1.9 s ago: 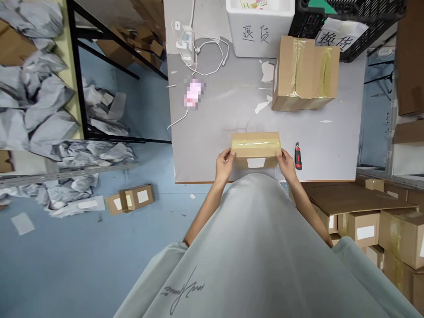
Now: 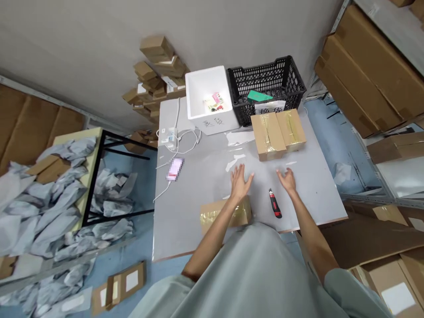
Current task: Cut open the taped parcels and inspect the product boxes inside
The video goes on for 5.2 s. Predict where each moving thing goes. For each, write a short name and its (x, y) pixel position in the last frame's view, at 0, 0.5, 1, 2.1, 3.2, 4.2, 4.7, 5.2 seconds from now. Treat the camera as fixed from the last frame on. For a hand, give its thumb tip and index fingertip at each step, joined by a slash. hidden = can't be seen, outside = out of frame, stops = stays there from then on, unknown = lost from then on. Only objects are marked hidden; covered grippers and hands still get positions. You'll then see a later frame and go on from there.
red and black utility knife: (274, 204) (268, 202) (219, 221) (212, 222) (213, 222) (215, 222) (261, 210) (266, 212)
left hand: (254, 173)/(246, 164) (217, 225)/(206, 207) (211, 230)/(211, 208) (209, 232)/(213, 209) (210, 231)/(211, 208) (210, 230)/(211, 208) (211, 228)/(212, 207) (206, 227)/(208, 208)
right hand: (276, 170)/(285, 168) (267, 203)/(267, 200) (213, 225)/(224, 218) (212, 225)/(218, 217) (212, 225)/(219, 216) (212, 227)/(214, 223) (259, 212)/(261, 208) (265, 213)/(266, 213)

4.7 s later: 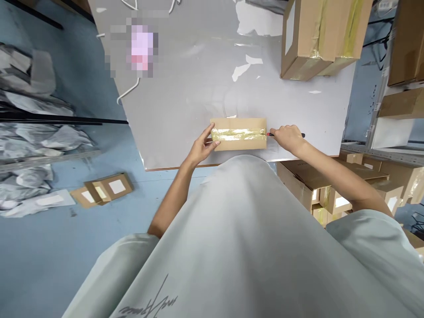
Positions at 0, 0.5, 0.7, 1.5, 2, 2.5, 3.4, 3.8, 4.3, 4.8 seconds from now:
small taped cardboard parcel: (239, 134) (236, 136) (228, 136) (243, 137) (240, 137) (239, 138) (241, 138) (243, 138) (239, 133) (238, 133)
red and black utility knife: (277, 134) (282, 137) (280, 135) (270, 127) (233, 150) (232, 155) (231, 161) (263, 153) (268, 140) (263, 135)
left hand: (220, 142)/(215, 122) (213, 139)/(208, 121) (201, 136)/(196, 120) (213, 125)/(218, 126) (219, 135)/(218, 129) (221, 134)/(219, 129) (220, 131)/(223, 129) (231, 134)/(235, 127) (263, 148)/(262, 134) (261, 151)/(263, 133)
right hand: (276, 136)/(274, 134) (281, 138)/(279, 139) (270, 132)/(273, 135) (259, 128)/(265, 130) (230, 156)/(231, 145) (229, 160)/(234, 148) (232, 170)/(237, 161) (261, 160)/(261, 147) (267, 146)/(268, 132) (263, 142)/(266, 129)

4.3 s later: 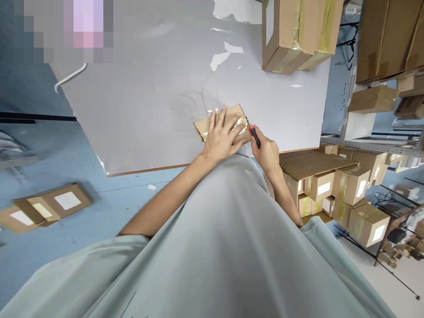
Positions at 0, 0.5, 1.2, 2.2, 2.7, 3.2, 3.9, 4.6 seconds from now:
red and black utility knife: (254, 134) (249, 128) (256, 143) (238, 138) (230, 136) (216, 132) (214, 132) (261, 127)
left hand: (249, 142)/(248, 127) (248, 145)/(249, 126) (245, 147)/(248, 127) (190, 138)/(192, 126) (208, 141)/(202, 122) (207, 144)/(204, 123) (204, 144)/(203, 123) (204, 142)/(198, 123)
right hand: (253, 139)/(253, 125) (249, 135)/(252, 122) (256, 149)/(257, 144) unknown

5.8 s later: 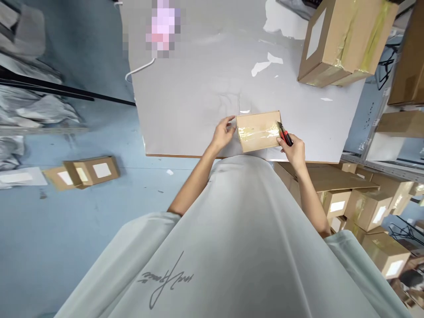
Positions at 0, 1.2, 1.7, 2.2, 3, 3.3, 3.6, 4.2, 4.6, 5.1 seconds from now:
small taped cardboard parcel: (259, 132) (252, 129) (257, 132) (265, 127) (264, 125) (264, 127) (264, 125) (239, 129) (248, 129) (249, 132)
red and black utility knife: (286, 135) (230, 134) (236, 149) (293, 142) (292, 128) (290, 141) (301, 141) (271, 135) (280, 138) (290, 142)
left hand: (240, 126)/(240, 116) (242, 121)/(243, 118) (241, 119)/(242, 118) (274, 137)/(276, 129) (274, 144)/(278, 132) (273, 150)/(278, 133) (273, 147)/(273, 128) (207, 131)/(209, 119) (221, 128)/(225, 128) (227, 138)/(227, 135)
right hand: (277, 136)/(279, 137) (242, 144)/(247, 132) (247, 161)/(247, 148) (285, 147)/(287, 133) (281, 136)/(285, 126) (284, 151)/(285, 141) (287, 142)/(289, 135) (263, 133)/(267, 143) (277, 133)/(276, 137) (290, 136)/(291, 138)

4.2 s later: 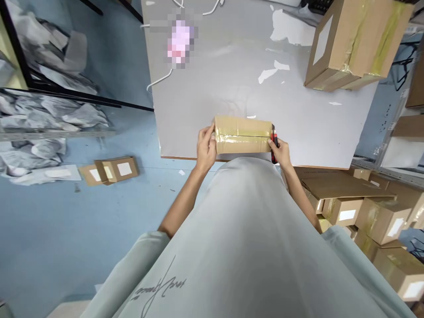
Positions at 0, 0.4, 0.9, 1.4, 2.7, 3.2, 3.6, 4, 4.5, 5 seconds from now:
small taped cardboard parcel: (243, 135) (253, 135) (253, 138) (255, 138) (258, 141) stops
red and black utility knife: (274, 141) (282, 145) (294, 147) hidden (303, 146) stops
left hand: (214, 136)/(216, 125) (228, 133)/(231, 133) (233, 143)/(233, 140) (235, 151)/(244, 150) (238, 150)/(237, 136) (264, 147)/(270, 139) (248, 142)/(255, 139) (241, 142)/(244, 134) (247, 139)/(249, 127) (259, 148)/(262, 143)
right hand: (268, 138)/(273, 148) (282, 138)/(282, 142) (296, 141)/(297, 143) (275, 137)/(276, 127) (277, 155)/(281, 139) (273, 153)/(277, 134) (274, 149)/(272, 139) (271, 149)/(268, 148) (272, 142)/(269, 137) (268, 144)/(266, 143)

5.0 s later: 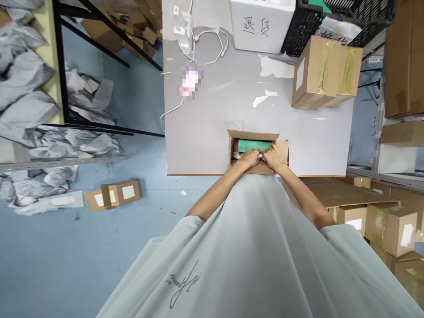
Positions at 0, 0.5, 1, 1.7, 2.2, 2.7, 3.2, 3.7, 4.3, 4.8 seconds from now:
green and pink product box: (254, 146) (256, 146) (260, 146) (271, 136) (267, 131) (259, 130) (264, 128) (264, 133) stops
left hand: (257, 159)/(259, 155) (249, 153)/(243, 138) (242, 151)/(247, 142) (252, 157)/(259, 152) (255, 151)/(247, 136) (240, 147)/(247, 139) (254, 148)/(246, 135) (247, 149)/(248, 136) (243, 150)/(248, 143) (252, 153)/(247, 140)
right hand: (265, 155)/(263, 155) (265, 153)/(264, 144) (274, 148)/(270, 140) (297, 114)/(286, 89) (272, 106)/(278, 97) (277, 107)/(275, 94) (274, 108)/(278, 99) (279, 109)/(276, 103) (283, 110)/(275, 100) (282, 110)/(280, 102)

